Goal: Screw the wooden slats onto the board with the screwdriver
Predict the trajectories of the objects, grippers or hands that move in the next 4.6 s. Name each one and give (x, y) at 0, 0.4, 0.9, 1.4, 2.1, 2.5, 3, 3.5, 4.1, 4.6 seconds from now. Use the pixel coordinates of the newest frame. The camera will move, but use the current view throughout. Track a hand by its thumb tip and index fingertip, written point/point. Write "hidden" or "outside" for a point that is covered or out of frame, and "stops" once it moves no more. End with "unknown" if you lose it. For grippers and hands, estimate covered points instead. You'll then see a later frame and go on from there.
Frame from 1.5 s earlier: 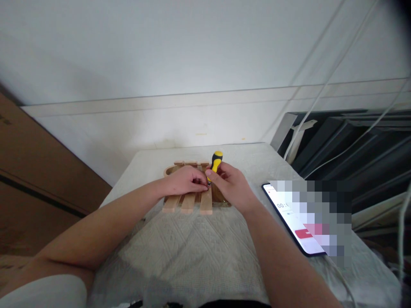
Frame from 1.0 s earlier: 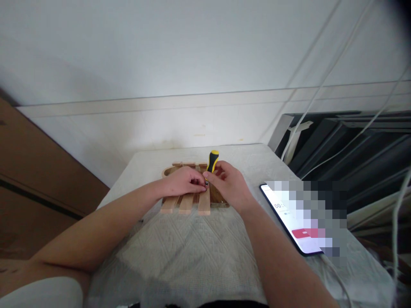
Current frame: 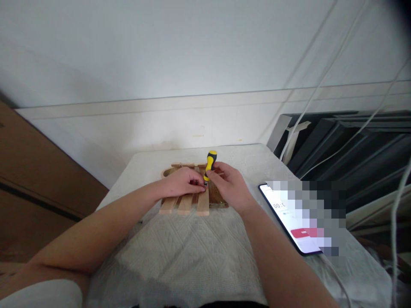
right hand: (207, 172)/(205, 170) (204, 176)/(204, 177) (203, 177)/(201, 172) (201, 178)/(205, 173) (204, 175)/(204, 177) (204, 175)/(210, 180) (205, 176)/(212, 177) (206, 173)/(207, 175) (205, 173)/(204, 170) (203, 176)/(209, 171)

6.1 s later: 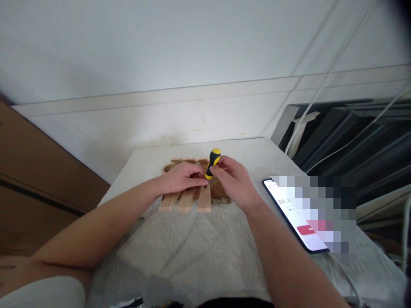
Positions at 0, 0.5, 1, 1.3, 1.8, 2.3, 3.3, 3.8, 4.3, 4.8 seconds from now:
yellow and black screwdriver: (213, 163) (216, 161) (224, 158) (224, 162) (225, 160) (223, 160) (200, 174) (203, 170) (209, 165) (209, 165)
left hand: (209, 183)/(204, 185) (207, 181)/(206, 184) (207, 180)/(208, 184) (207, 181)/(208, 184) (208, 180)/(207, 184) (204, 174)/(205, 179) (169, 177)/(168, 182) (157, 192)/(150, 192) (162, 181)/(160, 184) (164, 177)/(165, 175)
right hand: (209, 167)/(209, 169) (209, 163)/(214, 166) (219, 157)/(222, 162) (221, 162)/(224, 168) (220, 164)/(226, 168) (221, 158)/(220, 164) (197, 181)/(198, 168) (201, 176)/(202, 165) (207, 170)/(208, 161) (207, 169)/(209, 160)

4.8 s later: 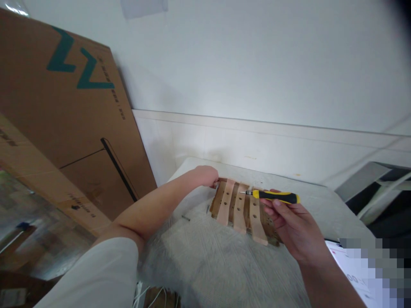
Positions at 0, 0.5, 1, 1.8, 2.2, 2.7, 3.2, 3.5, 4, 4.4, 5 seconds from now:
yellow and black screwdriver: (274, 196) (293, 197) (322, 203) (306, 212) (304, 201) (295, 206) (294, 209) (295, 210) (336, 209) (294, 227) (278, 230)
curved wooden slat: (222, 180) (258, 155) (290, 201) (288, 197) (282, 212) (274, 217) (274, 220) (274, 221) (271, 220) stops
left hand: (213, 187)/(213, 186) (247, 171)/(242, 174) (281, 205)/(261, 210) (266, 182)/(261, 180) (265, 187)/(274, 176) (268, 204)/(274, 209) (260, 209)/(268, 217) (257, 206)/(265, 214) (243, 182)/(247, 187) (187, 194)/(194, 196) (189, 220)/(190, 220)
right hand: (273, 200)/(272, 191) (300, 192)/(292, 194) (304, 190)/(304, 194) (310, 192)/(297, 205) (282, 205)/(290, 210) (277, 213)/(282, 213) (276, 217)/(282, 217) (276, 219)/(280, 218) (335, 193)/(323, 203) (289, 220)/(274, 216) (271, 216)/(262, 213)

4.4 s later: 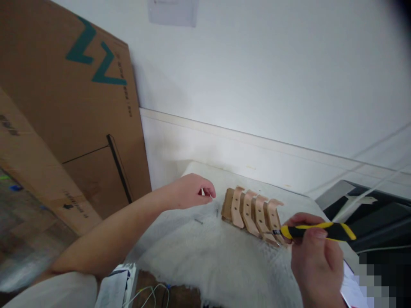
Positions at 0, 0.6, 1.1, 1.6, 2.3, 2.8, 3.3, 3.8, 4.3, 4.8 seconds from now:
yellow and black screwdriver: (312, 231) (310, 233) (375, 220) (327, 210) (289, 210) (293, 211) (294, 211) (325, 212) (321, 209) (319, 210)
curved wooden slat: (274, 222) (274, 222) (274, 222) (274, 222) (274, 226) (280, 226) stops
dark metal screw: (198, 222) (205, 218) (242, 214) (278, 209) stops
left hand: (212, 199)/(216, 201) (206, 223)/(205, 223) (279, 214)/(277, 214) (278, 206)/(279, 211) (274, 207)/(276, 207) (273, 208)/(276, 210) (275, 211)/(273, 214) (276, 212)/(279, 214) stops
right hand: (311, 225)/(291, 222) (306, 223)/(290, 219) (397, 212)/(360, 213) (321, 201)/(312, 200) (280, 204)/(280, 198) (285, 204)/(283, 198) (284, 204)/(280, 197) (321, 202)/(307, 200) (315, 199)/(303, 205) (309, 200)/(300, 208)

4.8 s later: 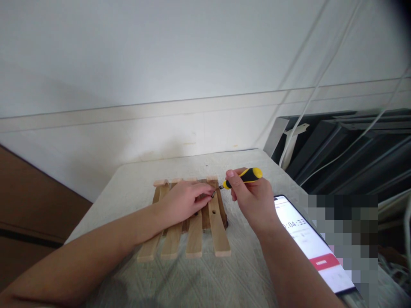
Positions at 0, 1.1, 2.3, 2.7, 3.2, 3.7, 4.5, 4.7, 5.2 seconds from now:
yellow and black screwdriver: (243, 178) (236, 172) (230, 170) (231, 170) (218, 169) (221, 173) (225, 173) (226, 172) (223, 169)
right hand: (227, 171)/(226, 183) (225, 173)/(222, 177) (225, 173)/(221, 169) (224, 173)/(222, 168) (215, 182)/(211, 176) (210, 184)/(215, 178) (214, 182)/(216, 181) (219, 182)/(214, 176) (217, 182)/(216, 173)

